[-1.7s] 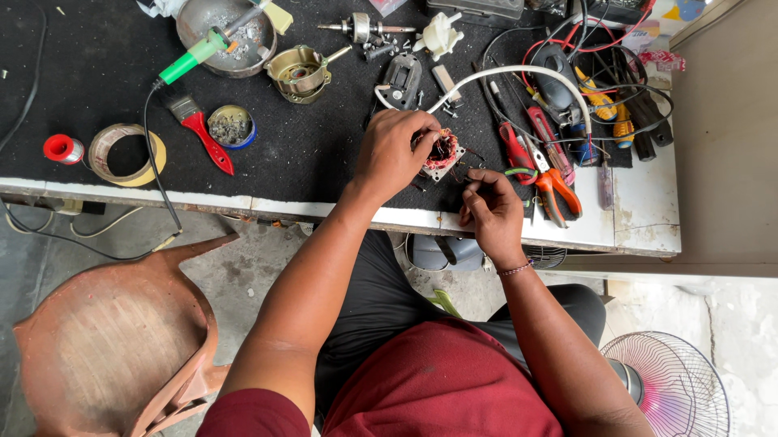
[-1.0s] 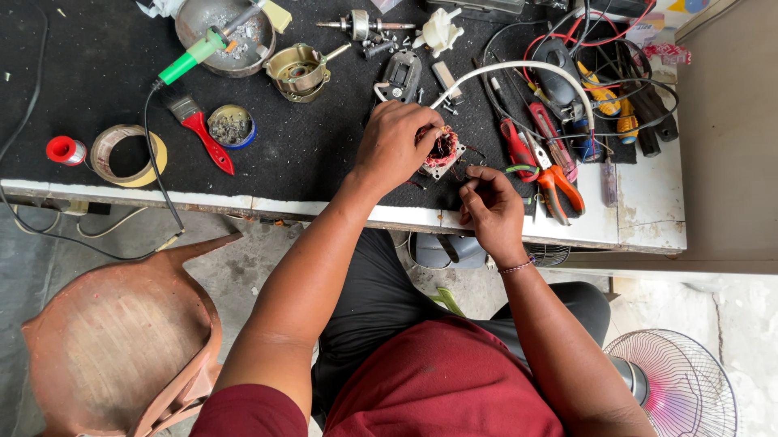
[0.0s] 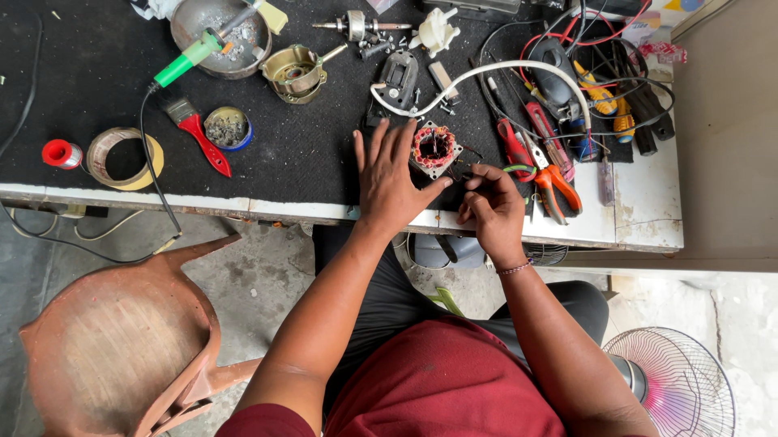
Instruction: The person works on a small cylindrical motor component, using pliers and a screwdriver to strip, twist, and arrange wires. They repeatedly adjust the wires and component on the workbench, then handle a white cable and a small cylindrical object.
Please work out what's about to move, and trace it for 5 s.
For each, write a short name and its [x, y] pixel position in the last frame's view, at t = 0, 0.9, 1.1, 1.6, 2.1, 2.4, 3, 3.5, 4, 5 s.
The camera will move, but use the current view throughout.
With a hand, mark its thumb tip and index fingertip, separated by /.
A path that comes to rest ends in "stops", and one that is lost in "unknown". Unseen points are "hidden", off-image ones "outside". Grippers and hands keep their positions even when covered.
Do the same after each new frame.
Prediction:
left hand: [447, 182]/[416, 123] [443, 187]/[434, 130] [442, 186]/[435, 130] [441, 178]/[416, 116] [429, 144]/[429, 140] [422, 141]/[423, 152] [429, 135]/[426, 143] [436, 144]/[419, 139] [422, 151]/[421, 148] [434, 155]/[427, 146]
right hand: [469, 194]/[473, 167] [473, 197]/[477, 168] [471, 198]/[474, 170] [469, 196]/[471, 169] [471, 195]/[472, 171] [472, 194]/[471, 172] [470, 195]/[470, 171] [469, 195]/[468, 172] [469, 192]/[469, 172] [440, 134]/[438, 129]

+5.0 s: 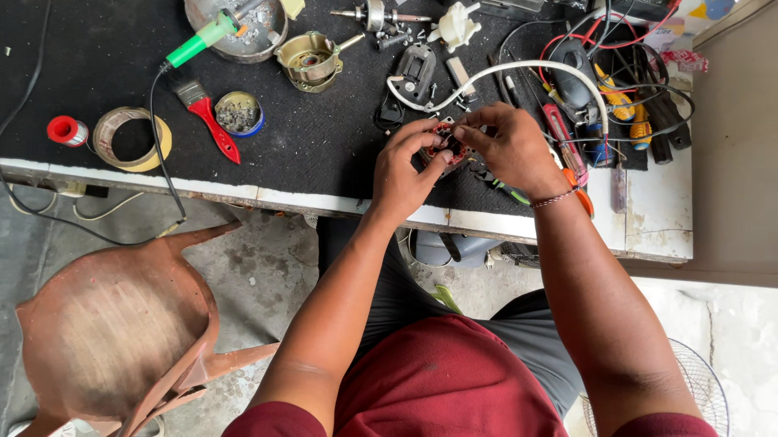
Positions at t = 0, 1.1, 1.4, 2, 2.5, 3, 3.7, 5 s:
right hand: [457, 132]/[455, 127] [460, 128]/[459, 123] [460, 129]/[459, 122] [484, 107]/[483, 103] [492, 123]/[492, 112] [491, 129]/[486, 117] [448, 130]/[452, 130] [466, 138]/[460, 116]

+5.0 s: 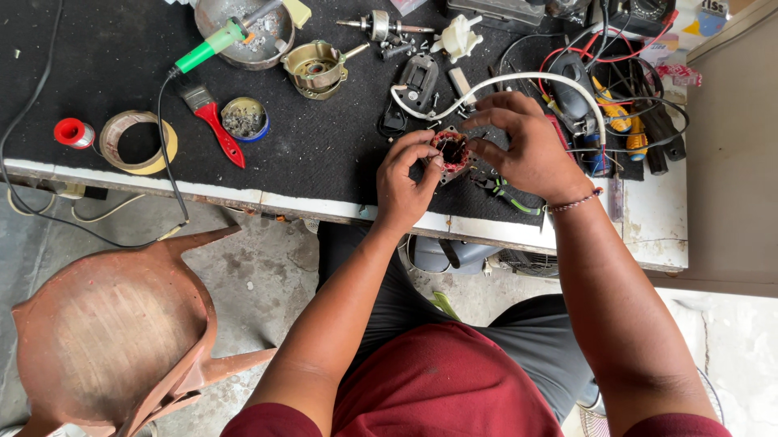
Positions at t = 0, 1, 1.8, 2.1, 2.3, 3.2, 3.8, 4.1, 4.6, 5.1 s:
left hand: [438, 156]/[437, 154] [440, 159]/[438, 157] [450, 176]/[449, 174] [446, 176]/[448, 173] [443, 174]/[448, 173] [441, 173]/[444, 157] [440, 170]/[437, 149] [439, 168]/[435, 149] [476, 168]/[478, 152] [483, 161]/[481, 157]
right hand: [468, 146]/[462, 125] [473, 155]/[474, 148] [465, 141]/[466, 134] [505, 165]/[498, 144] [481, 185]/[479, 161] [484, 192]/[494, 172] [474, 179]/[479, 172] [483, 175]/[490, 169] [486, 173]/[495, 158] [487, 165]/[492, 152]

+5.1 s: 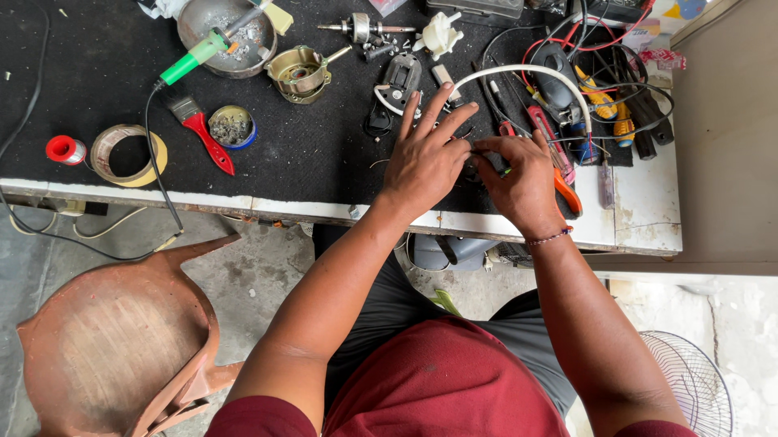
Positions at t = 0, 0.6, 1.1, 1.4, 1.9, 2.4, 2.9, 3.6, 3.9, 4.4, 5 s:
left hand: [468, 156]/[465, 152] [462, 147]/[459, 156] [465, 152]/[463, 146] [466, 148]/[465, 142] [425, 125]/[424, 126] [433, 137]/[432, 140] [442, 149]/[438, 157] [443, 140]/[434, 147] [443, 139]/[434, 146] [438, 132]/[439, 136] [441, 150]/[442, 142]
right hand: [472, 159]/[476, 145] [496, 150]/[497, 143] [485, 149]/[487, 140] [478, 154]/[478, 144] [484, 153]/[488, 148] [476, 161]/[482, 155] [495, 157]/[498, 157] [495, 156]/[499, 155] [479, 145]/[479, 125] [453, 136]/[451, 131] [458, 136]/[457, 130]

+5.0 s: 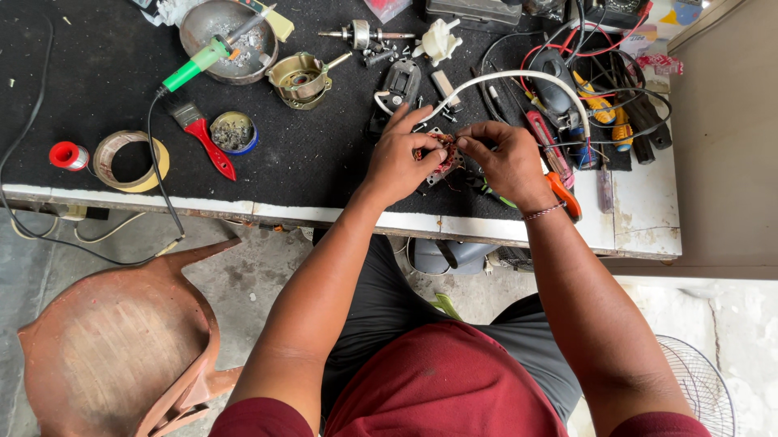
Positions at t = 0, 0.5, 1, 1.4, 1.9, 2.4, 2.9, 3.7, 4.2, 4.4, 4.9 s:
orange-handled long-nose pliers: [554, 185] [554, 185] [554, 185] [554, 185] [554, 185] [554, 185] [542, 189] [514, 172] [478, 164] [473, 166] [471, 165]
right hand: [460, 141]/[458, 136] [448, 144]/[447, 138] [449, 142]/[447, 139] [462, 143]/[459, 128] [502, 198]/[507, 163] [552, 181]/[564, 162] [551, 209]/[563, 169] [522, 188]/[522, 154] [502, 181]/[492, 148] [497, 182]/[485, 148] [494, 180]/[480, 147]

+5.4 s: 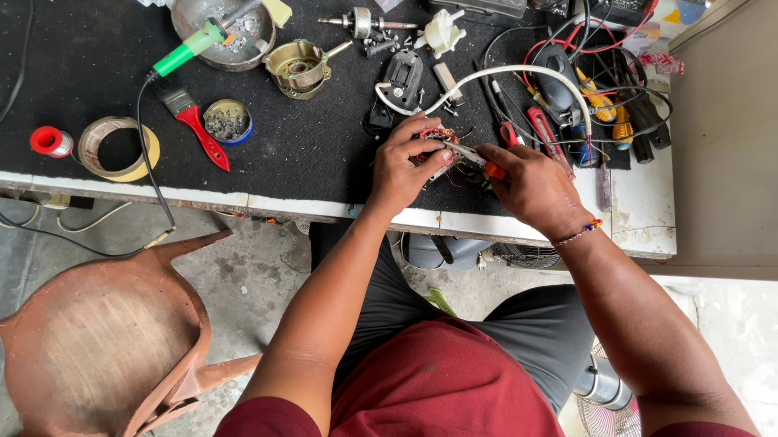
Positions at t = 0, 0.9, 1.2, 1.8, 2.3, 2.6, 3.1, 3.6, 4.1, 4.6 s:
orange-handled long-nose pliers: [491, 168] [490, 162] [489, 163] [492, 159] [491, 159] [492, 158] [492, 159] [534, 144] [558, 182] [553, 179]
right hand: [493, 179]/[480, 147] [500, 173]/[480, 137] [496, 174]/[480, 140] [504, 167]/[484, 138] [500, 167]/[483, 137] [500, 168]/[484, 136] [499, 166]/[485, 139] [528, 161]/[531, 125] [549, 195]/[562, 168] [552, 177]/[569, 152]

